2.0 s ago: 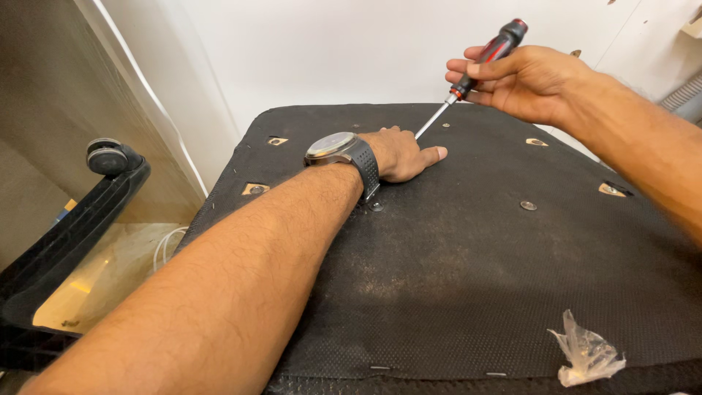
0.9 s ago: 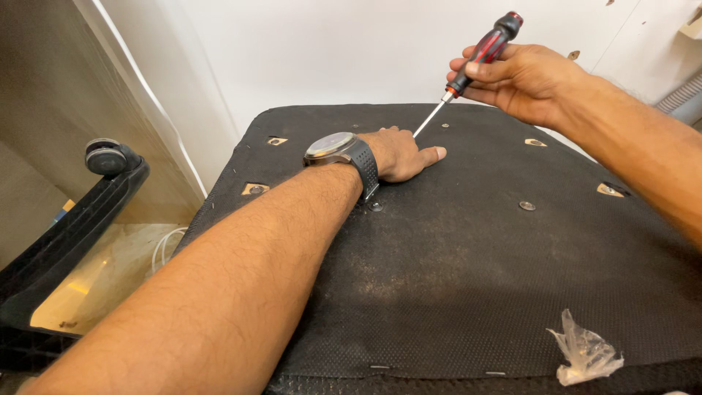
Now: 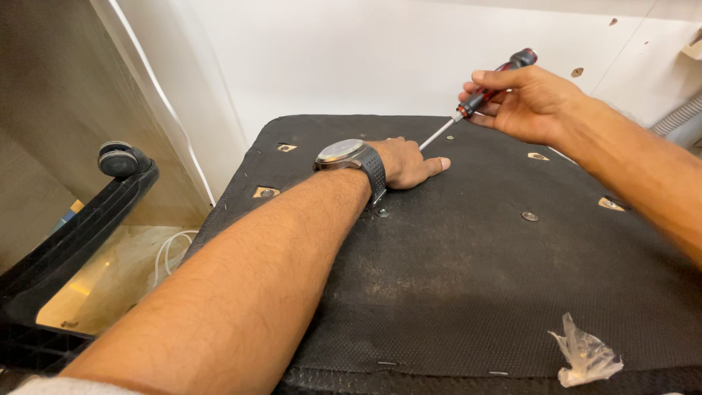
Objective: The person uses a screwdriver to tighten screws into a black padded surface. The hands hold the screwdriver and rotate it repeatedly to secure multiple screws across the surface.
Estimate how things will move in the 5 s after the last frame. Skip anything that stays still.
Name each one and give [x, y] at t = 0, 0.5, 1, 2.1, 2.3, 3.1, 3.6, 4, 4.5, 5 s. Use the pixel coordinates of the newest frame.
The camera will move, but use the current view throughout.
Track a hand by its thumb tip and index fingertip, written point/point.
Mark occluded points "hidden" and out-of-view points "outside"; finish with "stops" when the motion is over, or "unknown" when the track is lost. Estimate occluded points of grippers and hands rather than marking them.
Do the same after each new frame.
red and black screwdriver: [475, 102] [470, 96] [477, 97] [469, 93] [475, 96] [472, 91] [476, 98] [474, 96] [469, 87] [474, 90]
right hand: [475, 74]/[480, 76] [480, 78]/[474, 71] [479, 72]/[477, 74] [475, 86]/[471, 70] [471, 76]/[469, 77] [476, 78]/[466, 65] [472, 81]/[472, 84] [475, 78]/[471, 71] [480, 78]/[469, 62] [479, 73]/[473, 75]

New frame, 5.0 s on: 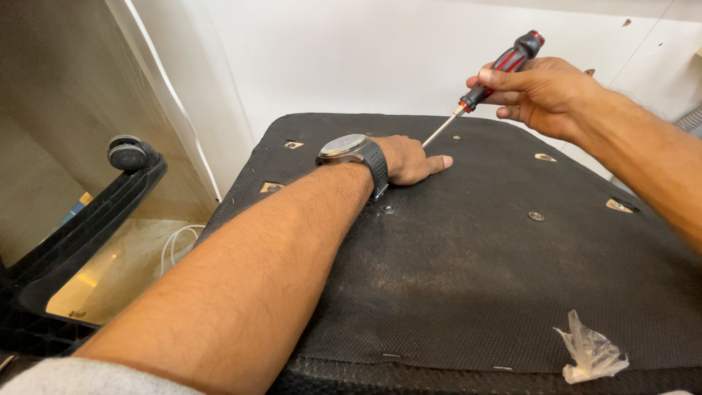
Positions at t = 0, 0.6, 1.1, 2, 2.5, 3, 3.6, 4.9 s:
red and black screwdriver: [479, 92] [471, 92] [444, 75] [469, 92] [484, 81] [484, 77] [481, 80] [544, 83]
left hand: [451, 160]/[421, 170] [424, 149]/[420, 141] [414, 132]/[417, 131] [433, 148]/[425, 136] [448, 155]/[430, 149] [429, 156]/[427, 159] [430, 155]/[426, 156] [489, 181]/[483, 171]
right hand: [484, 75]/[479, 78] [477, 78]/[484, 74] [568, 9]/[529, 32] [485, 72]/[481, 52] [494, 58]/[493, 38] [489, 64]/[483, 46] [489, 74]/[482, 50] outside/[550, 24]

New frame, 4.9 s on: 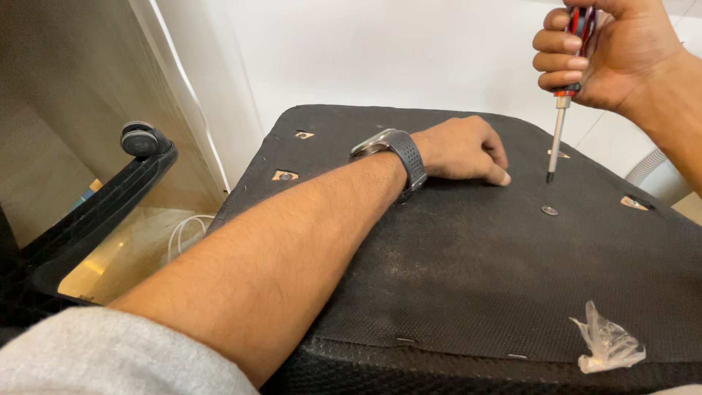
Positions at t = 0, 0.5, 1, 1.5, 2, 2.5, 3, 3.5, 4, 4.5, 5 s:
red and black screwdriver: [567, 84] [563, 100] [570, 90] [559, 91] [557, 88] [560, 92] [567, 94] [561, 89] [549, 92] [547, 95] [562, 90]
left hand: [505, 182]/[499, 172] [564, 216]/[559, 206] [554, 206]/[546, 198] [549, 207]/[528, 203] [548, 209]/[538, 201] [552, 211]/[521, 205] [543, 208]/[544, 205] [546, 211]/[520, 201] [551, 209]/[523, 198] [553, 205]/[541, 197] [545, 201]/[542, 199]
right hand: outside/[578, 25] [529, 16]/[552, 48] [563, 62]/[555, 43] [559, 58]/[544, 51] [578, 51]/[551, 43] [561, 67]/[544, 45] [566, 53]/[543, 58] [562, 47]/[537, 39] [553, 51]/[531, 48] [538, 59]/[520, 65] [544, 55]/[523, 52]

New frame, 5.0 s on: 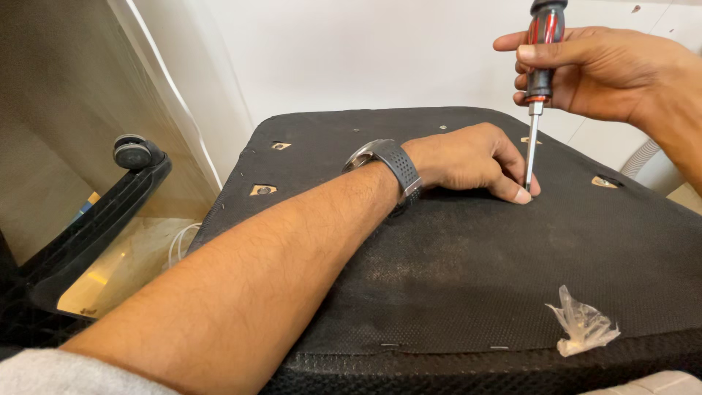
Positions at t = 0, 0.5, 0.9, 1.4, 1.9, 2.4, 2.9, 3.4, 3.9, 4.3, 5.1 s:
red and black screwdriver: [540, 86] [523, 92] [517, 94] [511, 93] [494, 91] [484, 83] [494, 90] [490, 92] [494, 91] [528, 87] [529, 90]
left hand: [528, 199]/[526, 196] [535, 208]/[535, 197] [533, 208]/[519, 199] [539, 199]/[502, 189] [455, 144]/[435, 148] [446, 157]/[434, 167] [448, 156]/[437, 169] [448, 156]/[437, 169] [463, 158]/[445, 161] [524, 180]/[514, 179] [529, 188]/[512, 188]
right hand: [518, 53]/[499, 49] [506, 67]/[494, 67] [505, 49]/[489, 58] [514, 50]/[493, 55] [504, 71]/[490, 55] [489, 73]/[480, 54] [492, 78]/[495, 70] [492, 81]/[492, 63] [496, 73]/[494, 68] [527, 36]/[514, 48] [528, 51]/[511, 52]

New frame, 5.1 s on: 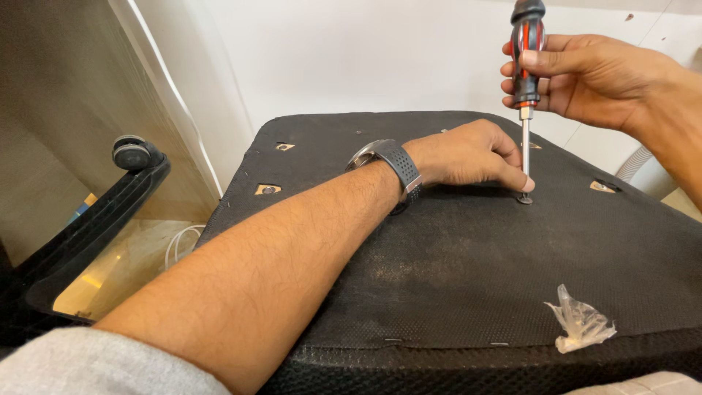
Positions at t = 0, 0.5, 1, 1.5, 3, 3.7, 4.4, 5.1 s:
red and black screwdriver: [526, 93] [508, 101] [498, 111] [501, 108] [488, 103] [496, 99] [490, 101] [511, 102]
left hand: [526, 189]/[509, 189] [537, 188]/[515, 188] [538, 189]/[508, 189] [532, 186]/[510, 185] [446, 158]/[433, 170] [440, 152]/[438, 139] [535, 207]/[535, 199] [530, 207]/[511, 195]
right hand: [525, 55]/[509, 55] [494, 73]/[475, 76] [488, 85]/[474, 89] [496, 78]/[483, 82] [499, 85]/[495, 73] [506, 75]/[505, 73] [508, 77]/[508, 75] [508, 65]/[503, 72]

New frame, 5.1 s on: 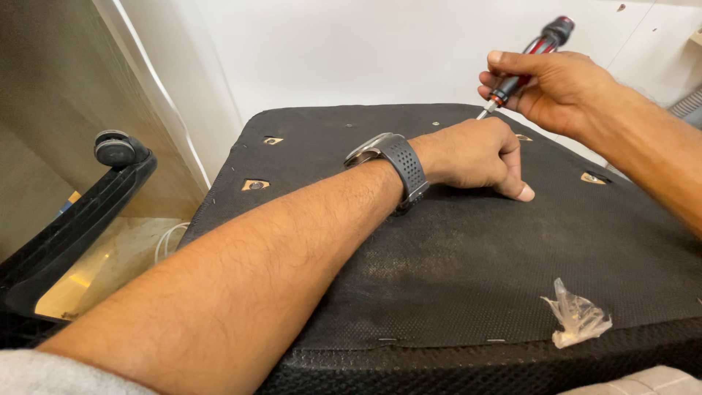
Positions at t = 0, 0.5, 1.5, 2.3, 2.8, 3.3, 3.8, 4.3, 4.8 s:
red and black screwdriver: [503, 92] [491, 92] [482, 91] stops
left hand: [522, 199]/[503, 187] [517, 192]/[524, 183] [522, 196]/[535, 187] [518, 193]/[508, 188] [542, 204]/[519, 191] [516, 197]/[537, 192] [541, 204]/[515, 190] [535, 200]/[504, 185] [553, 196]/[505, 184]
right hand: [500, 54]/[495, 62] [498, 57]/[494, 63] [501, 60]/[496, 65] [495, 60]/[497, 70] [493, 63]/[496, 70] [490, 66]/[487, 71] [500, 74]/[496, 66] [489, 63]/[492, 73] [494, 73]/[504, 70]

